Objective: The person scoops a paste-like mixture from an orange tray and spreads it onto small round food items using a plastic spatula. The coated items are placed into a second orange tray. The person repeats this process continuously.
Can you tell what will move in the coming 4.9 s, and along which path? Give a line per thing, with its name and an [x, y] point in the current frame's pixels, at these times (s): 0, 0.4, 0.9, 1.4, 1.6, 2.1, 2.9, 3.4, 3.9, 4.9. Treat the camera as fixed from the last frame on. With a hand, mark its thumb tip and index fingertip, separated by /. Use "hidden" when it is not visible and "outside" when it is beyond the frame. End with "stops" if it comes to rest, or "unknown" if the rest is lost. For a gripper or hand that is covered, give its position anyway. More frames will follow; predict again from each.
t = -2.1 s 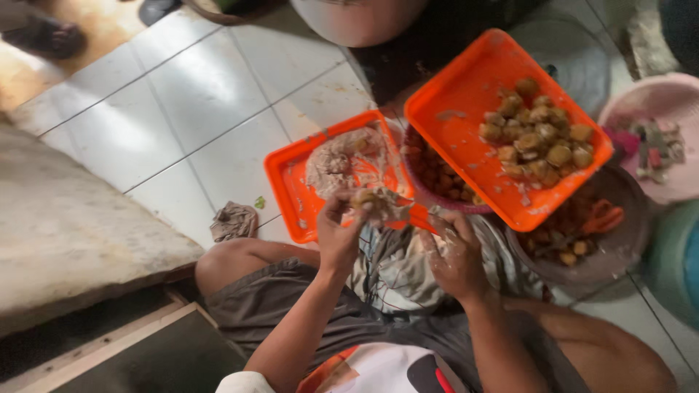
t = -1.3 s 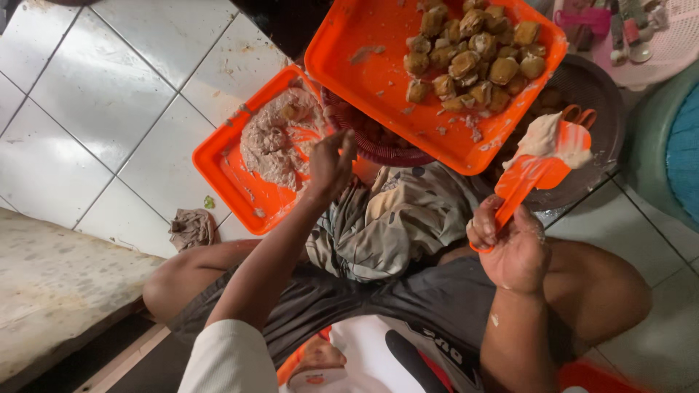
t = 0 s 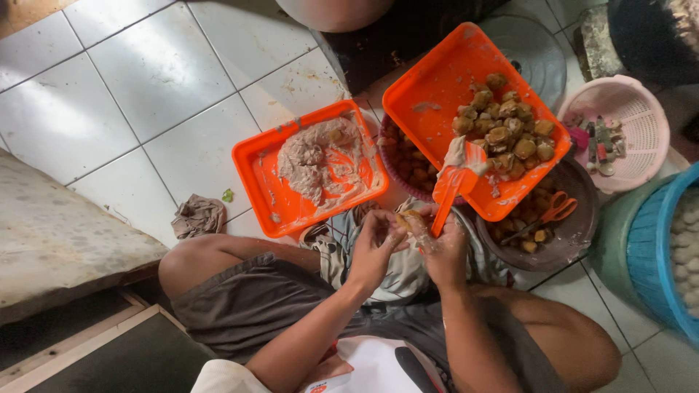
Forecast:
orange plastic spatula: [451, 183] [459, 181] [420, 202] [446, 206] [422, 195] [434, 197] [532, 225] [560, 226] [509, 217] [310, 173]
fried tofu piece: [407, 222] [408, 224] [390, 195] [393, 180] [398, 187] [399, 208] [450, 185] hidden hidden hidden
left hand: [408, 229]/[396, 215] [405, 224]/[408, 218] [391, 186]/[394, 189] [381, 192]/[391, 170] [386, 200]/[396, 179] [394, 221]/[401, 180] [451, 194]/[449, 174] [432, 176]/[428, 172] [432, 172]/[429, 160] [332, 262]/[329, 266]
right hand: [411, 221]/[418, 215] [425, 218]/[427, 214] [433, 225]/[409, 233] [451, 232]/[450, 235] [429, 223]/[427, 211] [447, 224]/[447, 206] [532, 250]/[527, 234] [557, 245]/[538, 229] [507, 247]/[500, 241] [311, 177]/[310, 186]

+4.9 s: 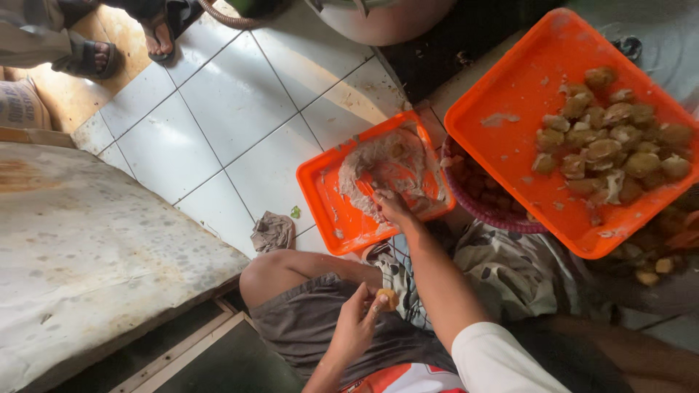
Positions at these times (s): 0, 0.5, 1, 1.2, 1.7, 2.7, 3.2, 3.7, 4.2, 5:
orange plastic spatula: [371, 186] [421, 196] [444, 216] [445, 227] [453, 225] [457, 268] [596, 295] [662, 302] [603, 298] [538, 257]
fried tofu piece: [386, 298] [392, 224] [425, 247] [417, 253] [433, 259] [411, 255] [518, 207] hidden hidden hidden
left hand: [383, 297]/[381, 299] [380, 229]/[390, 225] [429, 268]/[416, 241] [406, 252]/[413, 241] [415, 262]/[423, 256] [420, 275]/[409, 242] [527, 213]/[513, 197] [494, 211]/[496, 201] [496, 196]/[498, 188] [475, 294]/[477, 275]
right hand: [372, 190]/[371, 200] [418, 224]/[422, 223] [431, 252]/[427, 245] [434, 267]/[427, 251] [448, 265]/[442, 255] [470, 293]/[477, 275] [596, 323]/[566, 313] [664, 334]/[607, 322] [595, 330]/[562, 323] [475, 301]/[491, 283]

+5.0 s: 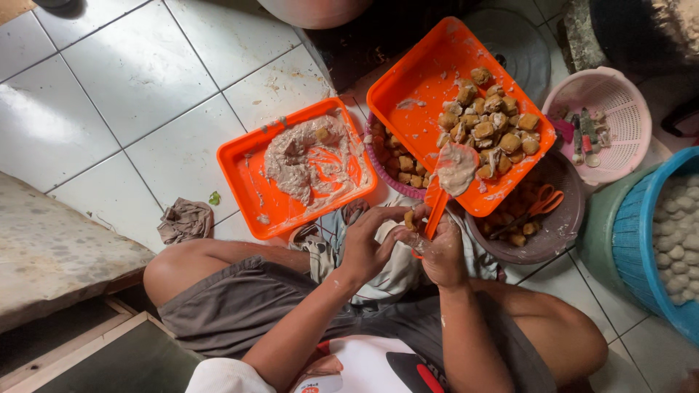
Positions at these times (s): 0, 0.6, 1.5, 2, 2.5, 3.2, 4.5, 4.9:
orange plastic spatula: [446, 188] [448, 184] [439, 196] [423, 202] [440, 215] [523, 219] [291, 187] [313, 173]
fried tofu piece: [412, 219] [402, 213] [387, 203] [413, 207] [377, 183] [433, 70] stops
fried tofu piece: hidden hidden hidden hidden hidden hidden [296, 267] [300, 219]
left hand: [401, 229]/[402, 210] [405, 223]/[386, 201] [389, 198]/[391, 200] [399, 238]/[400, 198] [390, 196]/[382, 182] [409, 181]/[406, 171] [289, 259]/[294, 262] [297, 216]/[301, 215]
right hand: [402, 233]/[413, 218] [418, 214]/[412, 212] [425, 221]/[412, 223] [427, 227]/[421, 215] [449, 239]/[450, 232] [521, 238]/[492, 235] [296, 189]/[293, 196] [317, 199]/[320, 197]

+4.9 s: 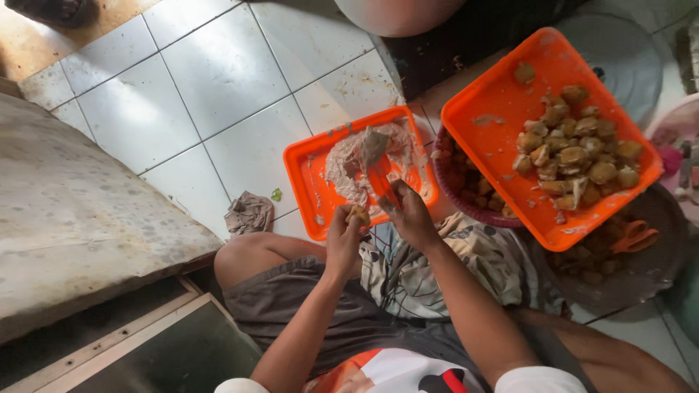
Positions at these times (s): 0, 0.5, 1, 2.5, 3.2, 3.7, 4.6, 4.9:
orange plastic spatula: [378, 172] [410, 187] [402, 198] [562, 225] [550, 219] [412, 188] [391, 159] [415, 161]
fried tofu piece: [358, 215] [396, 212] [385, 184] [503, 136] [537, 85] stops
fried tofu piece: hidden hidden hidden hidden hidden [351, 190] [372, 189] [397, 183]
left hand: [356, 212]/[360, 212] [380, 214]/[388, 218] [385, 212]/[376, 204] [511, 156]/[498, 135] [463, 174]/[458, 170] [349, 195]/[347, 187] [366, 196]/[363, 194] [393, 198]/[391, 186]
right hand: [380, 199]/[382, 197] [406, 222]/[412, 211] [424, 228]/[419, 226] [561, 253]/[529, 247] [557, 251]/[517, 251] [421, 203]/[418, 192] [396, 176]/[393, 177] [406, 196]/[407, 189]

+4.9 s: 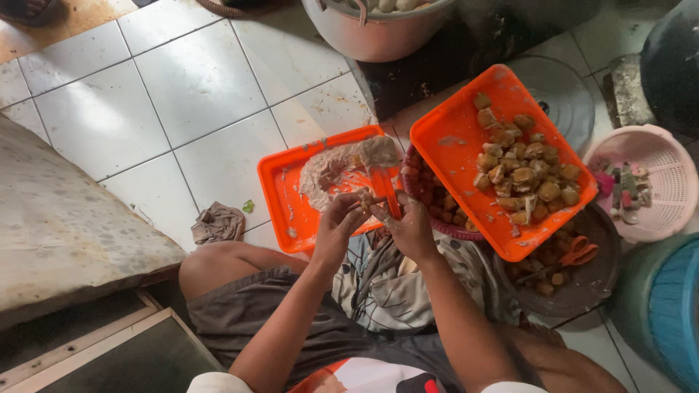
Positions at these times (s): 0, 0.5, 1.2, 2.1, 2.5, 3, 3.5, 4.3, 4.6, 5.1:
orange plastic spatula: [382, 177] [405, 182] [411, 209] [410, 224] [529, 224] [564, 242] [557, 239] [475, 203] [469, 203] [438, 206]
fried tofu piece: [366, 201] [395, 220] [398, 191] [369, 202] [437, 184] [506, 102] stops
fried tofu piece: hidden hidden hidden hidden hidden hidden hidden [433, 227] [424, 232] [397, 227]
left hand: [361, 212]/[360, 201] [377, 228]/[381, 215] [391, 219]/[381, 184] [383, 203]/[402, 173] [465, 199]/[453, 166] [467, 181]/[462, 174] [443, 183]/[441, 175] [422, 239]/[420, 232] [417, 257]/[410, 240] [389, 225]/[389, 226]
right hand: [374, 209]/[375, 204] [398, 219]/[394, 219] [430, 235]/[421, 230] [439, 252]/[442, 236] [529, 251]/[503, 254] [559, 266]/[534, 257] [550, 261]/[521, 253] [434, 235]/[438, 234] [434, 230]/[430, 226] [398, 234]/[405, 228]

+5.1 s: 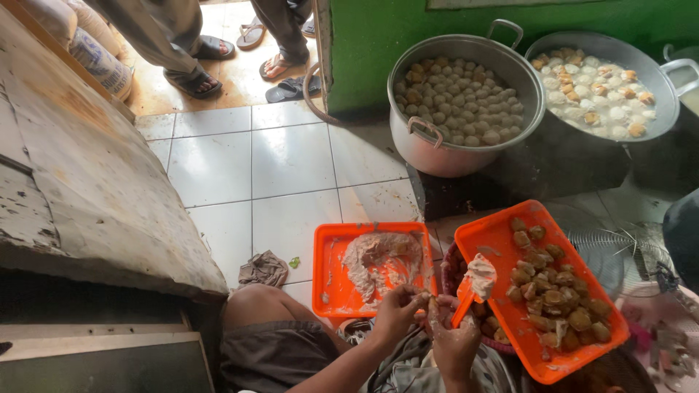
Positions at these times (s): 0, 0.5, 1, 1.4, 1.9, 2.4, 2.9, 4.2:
orange plastic spatula: [471, 288] [464, 267] [411, 282] [393, 264] [392, 247] [428, 265] [445, 280] [590, 366]
fried tofu piece: [430, 299] [421, 293] [357, 273] [341, 267] [351, 253] [413, 245] [418, 272] hidden
left hand: [424, 295]/[422, 298] [411, 289]/[420, 294] [345, 275]/[346, 276] [331, 269]/[331, 274] [347, 253]/[344, 256] [403, 258]/[395, 239] [405, 288]/[410, 260] [472, 291]/[471, 282]
right hand: [430, 305]/[437, 302] [433, 288]/[432, 288] [409, 295]/[409, 292] [395, 273]/[393, 270] [401, 261]/[398, 261] [438, 288]/[434, 280] [457, 307]/[461, 297] [583, 389]/[554, 371]

